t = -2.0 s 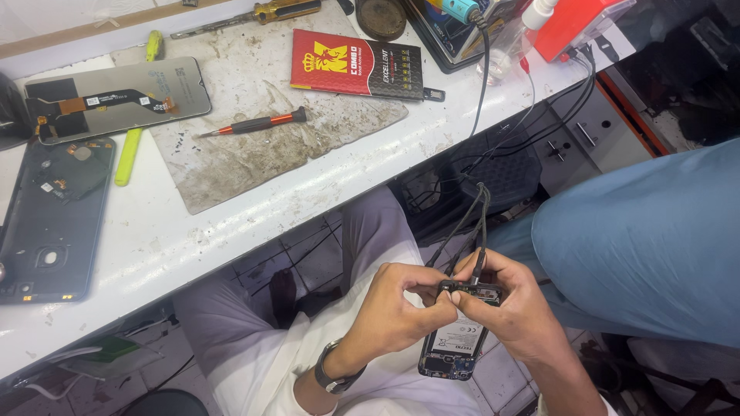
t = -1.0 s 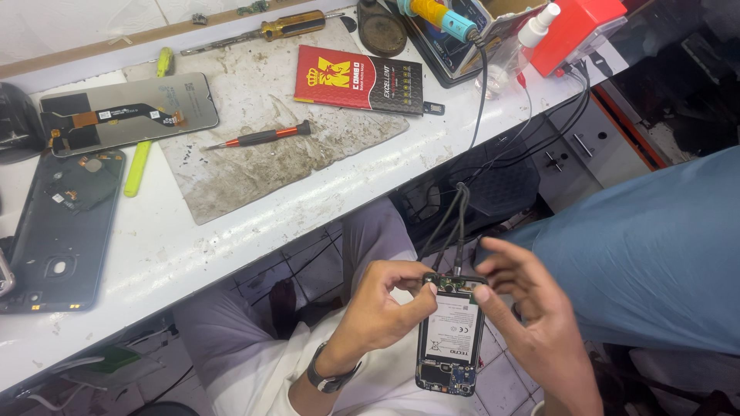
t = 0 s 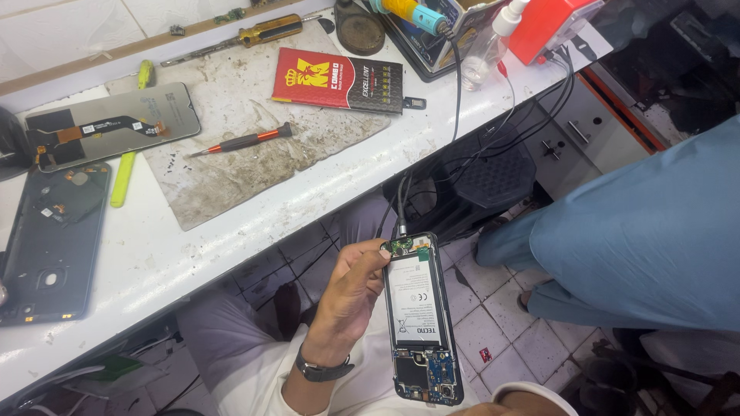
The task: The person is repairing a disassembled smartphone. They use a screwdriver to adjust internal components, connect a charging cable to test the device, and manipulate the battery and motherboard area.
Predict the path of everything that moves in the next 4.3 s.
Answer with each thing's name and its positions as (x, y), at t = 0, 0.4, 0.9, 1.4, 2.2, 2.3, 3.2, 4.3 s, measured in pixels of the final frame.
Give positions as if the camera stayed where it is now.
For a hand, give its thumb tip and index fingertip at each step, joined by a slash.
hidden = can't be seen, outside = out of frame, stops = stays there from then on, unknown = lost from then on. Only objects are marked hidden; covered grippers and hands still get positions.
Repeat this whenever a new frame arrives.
disassembled smartphone with exposed battery: (421, 318) (408, 315) (398, 321) (365, 297) (331, 296) (332, 297) (359, 299) (344, 294)
left hand: (386, 252)/(404, 261) (378, 250)/(389, 256) (387, 247)/(394, 252) (367, 226)/(386, 237) (347, 224)/(362, 232) (345, 220)/(362, 232) (371, 234)/(394, 241) (368, 229)/(375, 246)
right hand: (462, 374)/(467, 348) (474, 369)/(480, 344) (402, 297)/(382, 283) (381, 263)/(349, 232) (362, 245)/(343, 228) (361, 248)/(343, 232) (367, 310)/(366, 275) (360, 285)/(342, 274)

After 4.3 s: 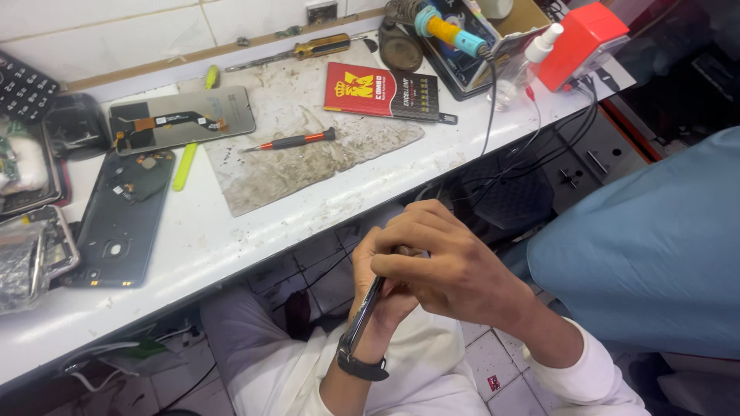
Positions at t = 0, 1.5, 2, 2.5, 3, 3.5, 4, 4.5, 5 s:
left hand: (394, 231)/(401, 247) (395, 237)/(402, 253) (396, 238)/(405, 255) (396, 238)/(402, 254) (395, 239)/(398, 264) (396, 237)/(402, 254) (394, 234)/(405, 251) (398, 229)/(407, 248) (392, 235)/(405, 254)
right hand: (394, 278)/(380, 266) (387, 290)/(371, 271) (386, 289)/(371, 273) (385, 289)/(370, 273) (383, 287)/(369, 272) (384, 290)/(372, 275) (383, 293)/(372, 273) stops

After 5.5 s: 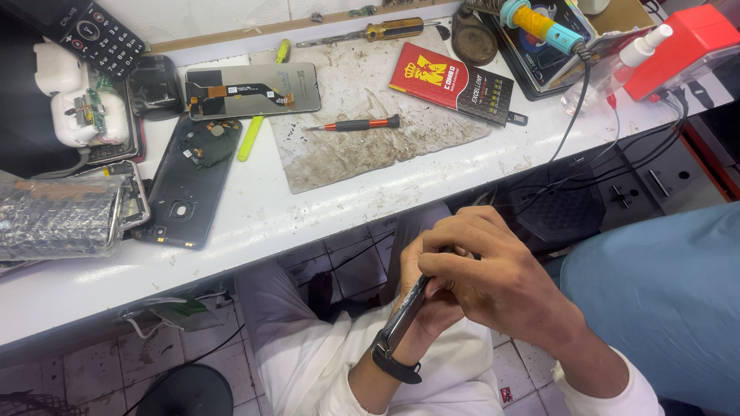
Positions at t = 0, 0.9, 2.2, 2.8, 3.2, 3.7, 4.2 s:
left hand: (439, 233)/(447, 256) (435, 237)/(443, 261) (432, 248)/(429, 278) (432, 249)/(428, 277) (436, 246)/(438, 266) (435, 248)/(452, 252) (447, 270)/(454, 259)
right hand: (428, 291)/(426, 265) (434, 283)/(429, 267) (442, 279)/(434, 263) (444, 275)/(433, 265) (440, 279)/(435, 264) (443, 275)/(434, 261) (446, 305)/(425, 286)

